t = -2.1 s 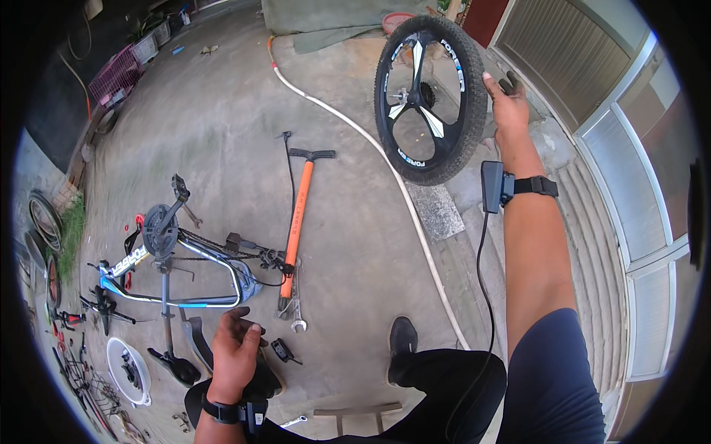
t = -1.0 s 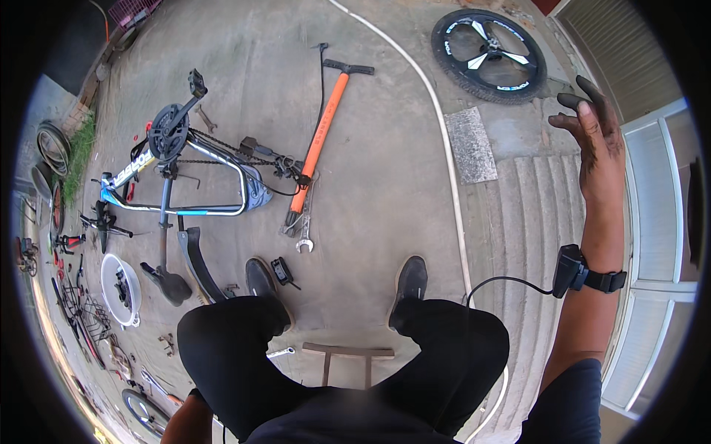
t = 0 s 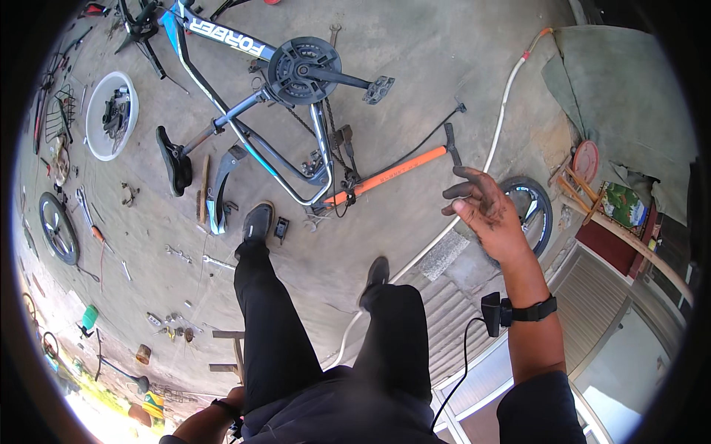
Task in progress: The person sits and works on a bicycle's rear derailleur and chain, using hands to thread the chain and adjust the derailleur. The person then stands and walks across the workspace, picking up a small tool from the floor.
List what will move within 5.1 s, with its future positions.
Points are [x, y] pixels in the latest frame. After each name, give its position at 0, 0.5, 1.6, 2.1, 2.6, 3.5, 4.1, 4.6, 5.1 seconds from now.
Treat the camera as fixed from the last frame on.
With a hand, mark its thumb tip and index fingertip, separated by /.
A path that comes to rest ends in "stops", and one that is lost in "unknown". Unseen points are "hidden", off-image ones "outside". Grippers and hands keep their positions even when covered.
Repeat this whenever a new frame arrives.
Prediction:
small wooden stool: [230, 355] hidden [438, 245] [426, 226] [411, 213] stops
black rear derailleur: [349, 186] [349, 186] [349, 186] [349, 186] [349, 186] [350, 181] [374, 184] [390, 190] [387, 189]
bicycle chain: [330, 124] [330, 124] [330, 124] [330, 124] [330, 124] [330, 124] [349, 139] [357, 159] [359, 166]
left hand: [263, 394]/[258, 383] [365, 387]/[355, 376] [455, 280]/[450, 262] [438, 254]/[431, 244] [285, 319]/[278, 317] [288, 299]/[275, 294] [295, 286]/[276, 280] [349, 225]/[330, 220] [399, 197]/[374, 193]
right hand: [456, 201]/[458, 169] [504, 191]/[493, 165] [316, 222]/[308, 203] [288, 189]/[285, 175] [296, 180]/[285, 176] [340, 167]/[346, 163] [368, 172]/[367, 167] [371, 166]/[377, 173] [375, 175]/[382, 179]

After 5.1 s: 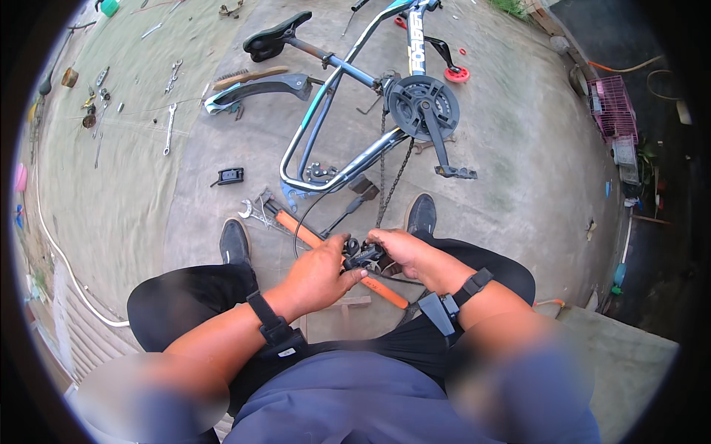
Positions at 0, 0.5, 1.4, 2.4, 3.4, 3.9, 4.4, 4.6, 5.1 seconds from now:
black rear derailleur: [362, 254] [347, 253] [327, 252] [331, 248] [348, 247] [346, 243] [341, 244] stops
bicycle chain: [393, 186] [398, 188] [387, 206] [405, 216] [421, 189] [414, 191] [411, 187] [409, 188] [409, 193]
left hand: [362, 274]/[344, 245] [346, 250]/[328, 236] [330, 239]/[315, 235] [333, 238]/[320, 239] [351, 235]/[338, 237] [349, 229]/[338, 237] [343, 233]/[332, 240] stops
right hand: [365, 234]/[362, 248] [360, 222]/[360, 249] [403, 151]/[402, 153] [465, 147]/[460, 150] [458, 102]/[457, 106] [458, 85]/[455, 82] [448, 79]/[443, 70] [453, 88]/[449, 79] [467, 113]/[468, 108]

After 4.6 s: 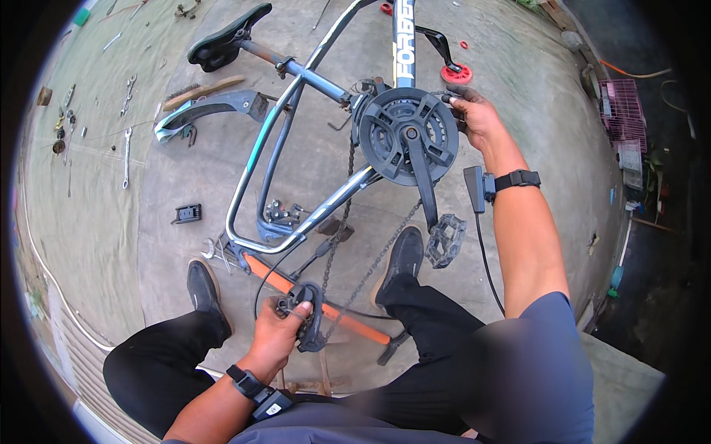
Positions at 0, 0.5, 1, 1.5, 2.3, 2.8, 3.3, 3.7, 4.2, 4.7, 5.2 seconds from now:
black rear derailleur: [303, 311] [298, 314] [304, 309] [305, 304] [290, 302] [306, 307] [313, 304] [314, 304] [311, 301] [312, 300] [298, 293]
bicycle chain: [386, 244] [386, 249] [386, 250] [384, 243] [355, 261] [388, 268] [380, 261] [378, 265] [376, 264] [377, 264] [383, 271]
left hand: [306, 303]/[294, 300] [300, 306]/[290, 296] [308, 301]/[298, 296] [305, 295]/[293, 285] [273, 284]/[282, 287] [286, 284]/[298, 287] [297, 291]/[301, 282] [304, 323]/[288, 282] [300, 331]/[283, 288] [308, 312]/[293, 280] [292, 299]/[275, 273]
right hand: [451, 98]/[447, 86] [468, 134]/[469, 124] [431, 233]/[422, 224] [381, 240]/[379, 239] [350, 319]/[360, 298] [326, 340]/[336, 315] [321, 353]/[333, 330] [324, 350]/[345, 332] [323, 349]/[345, 330] [321, 351]/[341, 330] [322, 346]/[349, 335]

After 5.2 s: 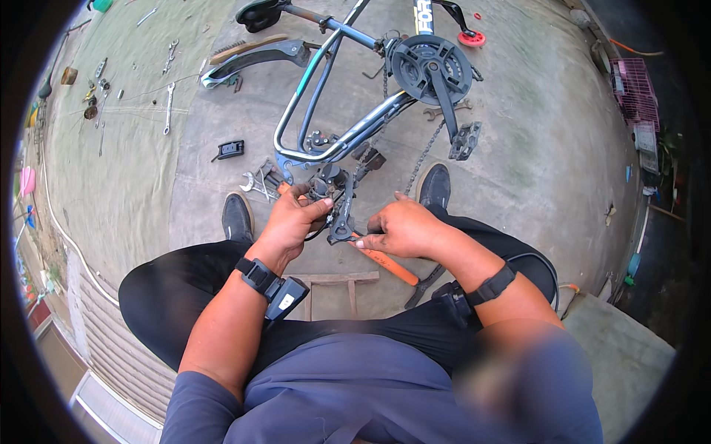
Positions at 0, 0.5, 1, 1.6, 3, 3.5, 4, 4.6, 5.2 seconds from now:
black rear derailleur: [337, 200] [332, 195] [339, 197] [354, 204] [364, 202] [361, 204] [358, 205] stops
bicycle chain: [416, 172] [418, 173] [411, 167] [406, 151] [405, 148] [403, 151] [402, 152] [402, 151] [396, 167]
left hand: [332, 199]/[315, 186] [330, 194]/[309, 181] [336, 201]/[315, 182] [349, 209]/[332, 184] [359, 207]/[344, 180] [357, 205]/[342, 181] [353, 205]/[338, 184] [352, 207]/[337, 186] [349, 209]/[333, 189]
right hand: [358, 247]/[384, 241] [370, 250]/[389, 243] [356, 223]/[369, 211] [371, 196]/[372, 177] [367, 204]/[367, 187] [373, 196]/[368, 192] [376, 192]/[368, 186] [378, 192]/[369, 183] [393, 186]/[393, 180]

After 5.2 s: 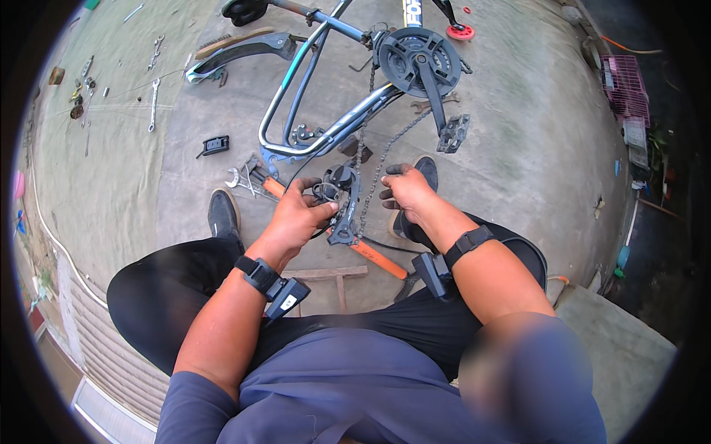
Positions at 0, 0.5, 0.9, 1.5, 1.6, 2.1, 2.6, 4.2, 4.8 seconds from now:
bicycle chain: [383, 161] [374, 161] [382, 165] [388, 169] [388, 169] [390, 170] [376, 178] stops
right hand: [380, 179]/[380, 173] [375, 171]/[371, 171] [384, 169]/[378, 175] [387, 171]/[382, 181] [387, 171]/[382, 181] [387, 173]/[382, 184] [375, 192]/[383, 189] [350, 221]/[347, 217] [349, 227]/[347, 221]

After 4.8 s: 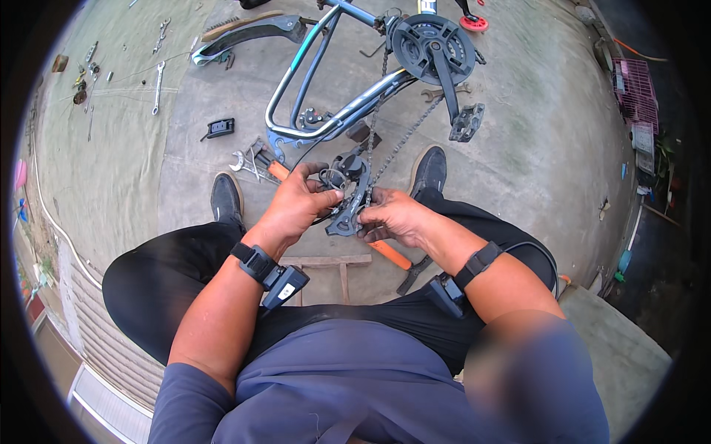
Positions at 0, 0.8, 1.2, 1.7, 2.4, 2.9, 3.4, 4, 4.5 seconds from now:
black rear derailleur: [349, 191] [350, 187] [351, 185] [349, 183] [347, 176] [343, 155] [350, 153] [346, 149] [330, 134]
bicycle chain: [387, 161] [390, 151] [389, 151] [390, 149] [394, 140] [404, 123] [401, 125] [391, 134] [396, 147]
left hand: [341, 193]/[327, 168] [348, 187]/[329, 165] [345, 183]/[328, 164] [340, 183]/[324, 164] [324, 218]/[320, 194] [315, 167]/[311, 165] [327, 168]/[323, 162] [316, 162]/[312, 159] [304, 154]/[300, 154]
right hand: [356, 214]/[354, 208] [352, 212]/[347, 198] [352, 208]/[348, 198] [352, 202]/[347, 196] [360, 187]/[350, 191] [364, 194]/[367, 156] [369, 187]/[362, 162] [381, 183]/[375, 167] [398, 183]/[399, 172]

